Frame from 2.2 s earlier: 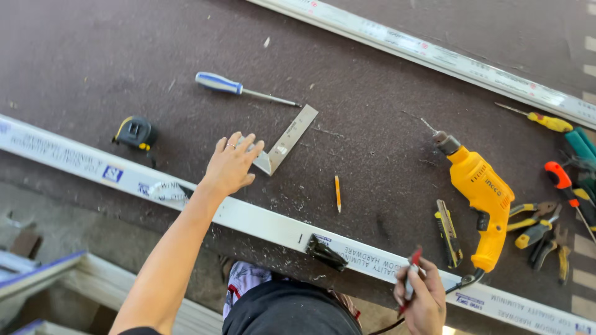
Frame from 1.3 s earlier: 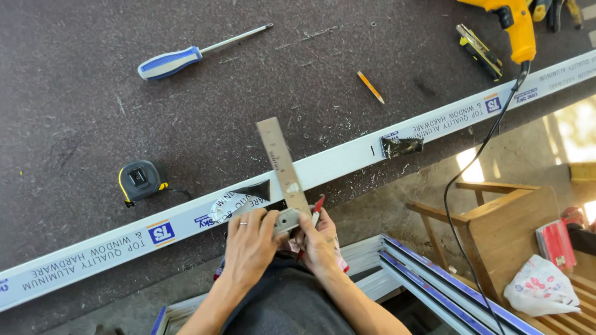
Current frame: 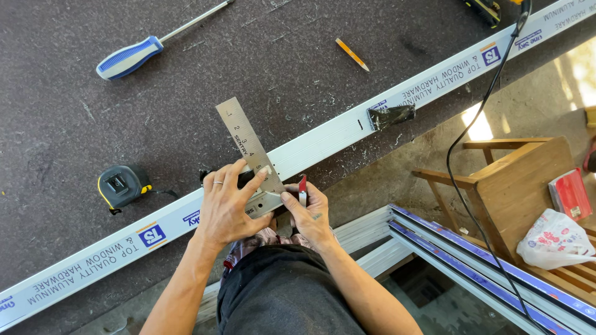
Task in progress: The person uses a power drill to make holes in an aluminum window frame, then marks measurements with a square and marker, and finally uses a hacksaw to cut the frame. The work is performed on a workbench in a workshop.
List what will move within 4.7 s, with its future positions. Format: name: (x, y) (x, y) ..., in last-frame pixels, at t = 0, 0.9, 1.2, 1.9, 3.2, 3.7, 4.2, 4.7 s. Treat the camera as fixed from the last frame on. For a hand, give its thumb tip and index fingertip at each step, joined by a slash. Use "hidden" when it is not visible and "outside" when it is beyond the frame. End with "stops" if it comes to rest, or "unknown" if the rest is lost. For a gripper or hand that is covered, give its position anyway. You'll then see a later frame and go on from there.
metal try square: (258, 163) (266, 165) (268, 163) (272, 160) (275, 158) stops
red-tipped scoring knife: (303, 195) (312, 198) (330, 187) (298, 180) (309, 178) (301, 179) (298, 176) (313, 179)
left hand: (266, 215)/(265, 171) (277, 217)/(274, 174) (279, 217)/(276, 173) (283, 215)/(280, 169) (284, 213)/(283, 168) stops
right hand: (285, 194)/(284, 189) (294, 198)/(293, 192) (322, 190)/(321, 171) (301, 186)/(297, 166) (309, 183)/(308, 161) (305, 185)/(300, 166) (306, 197)/(301, 167) (317, 185)/(312, 164)

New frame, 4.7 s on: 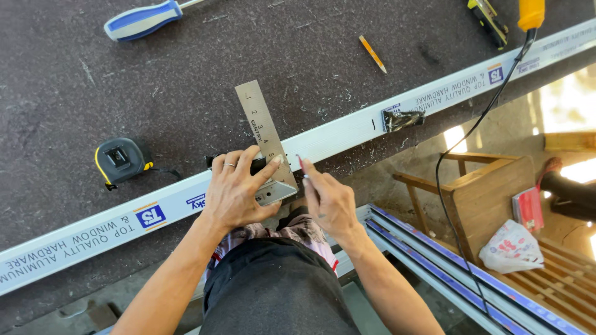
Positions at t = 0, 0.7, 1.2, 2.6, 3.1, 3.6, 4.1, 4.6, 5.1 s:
red-tipped scoring knife: (305, 173) (292, 170) (298, 179) (295, 177) (295, 175) (292, 171) (291, 170) (295, 178) (303, 182)
right hand: (308, 179)/(306, 159) (298, 183)/(296, 158) (301, 189)/(298, 163) (301, 195)/(298, 169) (299, 181)/(298, 159) (295, 181)/(293, 158) (297, 187)/(294, 158) (299, 190)/(297, 166) (302, 188)/(300, 168)

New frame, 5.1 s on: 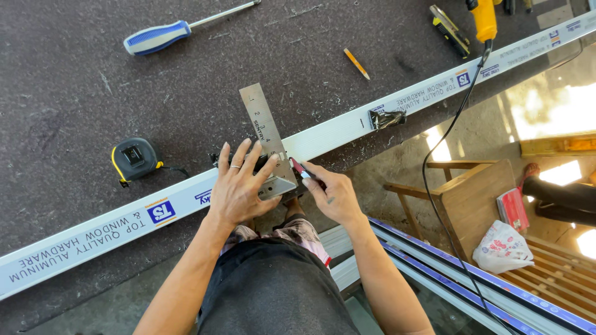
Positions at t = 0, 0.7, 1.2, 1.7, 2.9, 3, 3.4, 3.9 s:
metal try square: (271, 147) (217, 142) (252, 83) (299, 23) (309, 12) stops
red-tipped scoring knife: (305, 174) (313, 181) (347, 177) (426, 109) (413, 39) (404, 44) (357, 72) (327, 92)
left hand: (277, 199)/(275, 156) (264, 188)/(226, 149) (281, 123)/(257, 86) (344, 33)/(323, 23) (410, 116)/(388, 109) (412, 100)/(394, 96) (288, 143)/(264, 177) (245, 107)/(219, 165)
right hand: (305, 180)/(303, 161) (300, 178)/(312, 157) (344, 182)/(338, 170) (428, 116)/(418, 108) (415, 41)/(399, 33) (408, 46)/(391, 36) (360, 72)/(340, 69) (327, 96)/(310, 97)

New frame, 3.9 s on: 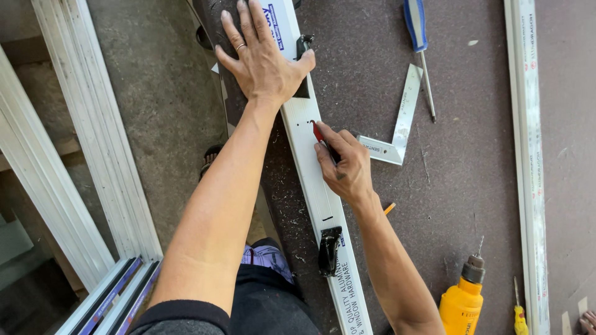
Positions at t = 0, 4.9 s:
red-tipped scoring knife: (324, 144) (340, 226)
right hand: (319, 145)/(320, 123) (342, 226)/(336, 206)

